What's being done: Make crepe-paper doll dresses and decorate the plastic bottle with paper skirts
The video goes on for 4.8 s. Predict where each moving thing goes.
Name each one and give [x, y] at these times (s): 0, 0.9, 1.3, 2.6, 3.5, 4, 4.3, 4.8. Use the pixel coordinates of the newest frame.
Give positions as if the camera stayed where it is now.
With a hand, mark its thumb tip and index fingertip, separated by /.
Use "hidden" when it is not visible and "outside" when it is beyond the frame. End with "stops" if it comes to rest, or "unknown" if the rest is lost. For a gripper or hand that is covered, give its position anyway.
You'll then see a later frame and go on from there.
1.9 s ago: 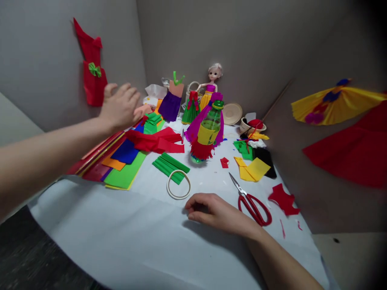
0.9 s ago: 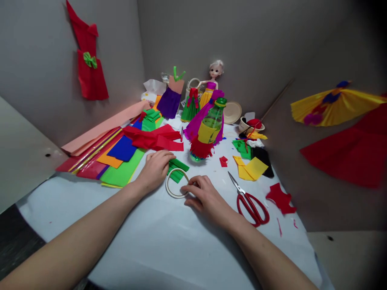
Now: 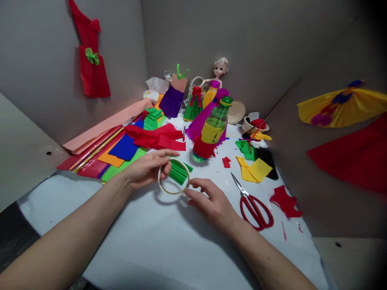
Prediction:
thin white tape roll: [174, 176] [134, 158] stops
red pleated crepe paper piece: [162, 137] [162, 137] [162, 137] [164, 130] [192, 169] [184, 181] [185, 183] [188, 171]
left hand: [170, 157]/[177, 156] [155, 158]/[152, 154] [157, 141]/[155, 135] [166, 134]/[167, 132] [189, 194]/[187, 187] [192, 207]/[190, 198] [191, 204]/[197, 192] [182, 187]/[182, 185]
right hand: [194, 199]/[185, 193] [191, 196]/[187, 193] [193, 196]/[190, 195] [194, 197]/[191, 197] [191, 194]/[191, 179] [195, 208]/[191, 175] [196, 202]/[191, 183] [213, 178]/[210, 178]

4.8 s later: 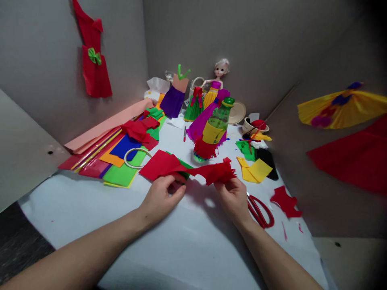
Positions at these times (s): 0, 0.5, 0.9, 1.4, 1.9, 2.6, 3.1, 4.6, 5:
red pleated crepe paper piece: [190, 171] [200, 164] [201, 164] [180, 180] [186, 198] [186, 202] [181, 234] [172, 137] [172, 137]
green pleated crepe paper: [183, 168] [183, 168] [183, 168] [183, 168] [183, 168] [183, 168] [183, 168] [200, 182] [208, 167]
left hand: [184, 187]/[184, 185] [175, 177]/[170, 168] [167, 168]/[169, 164] [158, 163]/[158, 159] [180, 180]/[179, 176] [187, 197]/[190, 187] [181, 217]/[189, 214] unknown
right hand: [215, 178]/[212, 178] [218, 171]/[217, 166] [217, 172]/[216, 165] [205, 197]/[198, 190] [200, 208]/[191, 197] [190, 205]/[191, 193] [180, 179]/[189, 160] [205, 178]/[203, 178] [214, 172]/[214, 170]

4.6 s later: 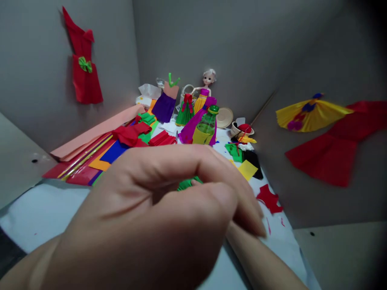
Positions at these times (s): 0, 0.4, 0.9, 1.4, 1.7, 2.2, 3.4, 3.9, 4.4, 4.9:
green pleated crepe paper: [188, 184] [194, 171] [190, 174] [191, 181] [192, 174] [192, 177] [192, 184] [192, 185] [194, 175] [212, 134]
left hand: [230, 191]/[238, 218] [185, 147]/[177, 143] [191, 172]/[189, 165] [192, 177]/[191, 169] [189, 172]/[188, 167] [188, 168]/[191, 165] [188, 175]/[183, 163] [193, 177]/[190, 173] [195, 165]/[196, 165] [212, 121]/[215, 120]
right hand: [195, 180]/[193, 180] [204, 175]/[204, 173] [201, 176]/[201, 174] [194, 181]/[199, 170] [200, 177]/[201, 167] [200, 176]/[199, 169] [200, 180]/[202, 179] [195, 185]/[195, 183] [206, 169]/[204, 163] [220, 133]/[218, 121]

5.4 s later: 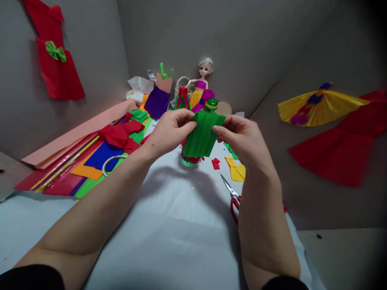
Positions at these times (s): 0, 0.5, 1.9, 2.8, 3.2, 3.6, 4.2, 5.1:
green pleated crepe paper: [203, 134] [203, 133] [202, 133] [202, 133] [202, 133] [204, 133] [207, 148] [205, 142]
left hand: [198, 125]/[199, 125] [194, 123]/[196, 121] [194, 123]/[195, 121] [193, 123]/[194, 121] [193, 122]/[195, 120] [195, 123]/[196, 121] [199, 140]/[200, 138] [196, 135]/[195, 128]
right hand: [211, 127]/[217, 130] [215, 125]/[218, 128] [213, 124]/[217, 125] [213, 125]/[218, 125] [213, 125]/[216, 125] [218, 126]/[222, 128] [220, 150]/[227, 148] [221, 149]/[215, 140]

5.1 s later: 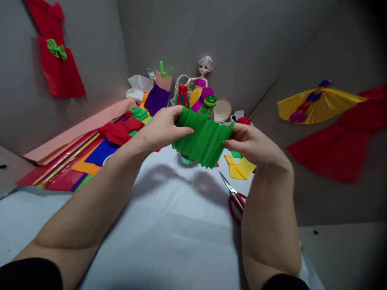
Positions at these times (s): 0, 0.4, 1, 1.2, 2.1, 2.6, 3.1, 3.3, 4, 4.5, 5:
left hand: [194, 132]/[193, 125] [192, 130]/[187, 128] [196, 123]/[195, 125] [196, 122]/[197, 122] [190, 119]/[192, 119] [196, 119]/[197, 110] [197, 117]/[201, 110] [198, 115]/[203, 108] stops
right hand: [218, 146]/[213, 136] [220, 139]/[217, 134] [217, 132]/[217, 137] [214, 130]/[215, 136] [214, 121]/[213, 123] [211, 123]/[208, 124] [211, 123]/[208, 125] [211, 122]/[210, 127] [213, 122]/[213, 117] [215, 121]/[219, 124] [211, 125]/[217, 126]

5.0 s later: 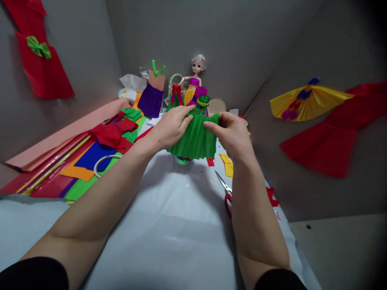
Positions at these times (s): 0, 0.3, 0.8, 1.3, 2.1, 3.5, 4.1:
left hand: [192, 116]/[196, 106] [193, 117]/[196, 106] [194, 117]/[197, 106] [193, 115]/[197, 106] [196, 116]/[200, 107] [198, 121]/[201, 109] [197, 121]/[200, 108]
right hand: [204, 124]/[210, 125] [203, 123]/[210, 126] [204, 121]/[207, 123] [206, 121]/[209, 125] [201, 120]/[211, 127] [208, 122]/[213, 122] [206, 122]/[207, 112]

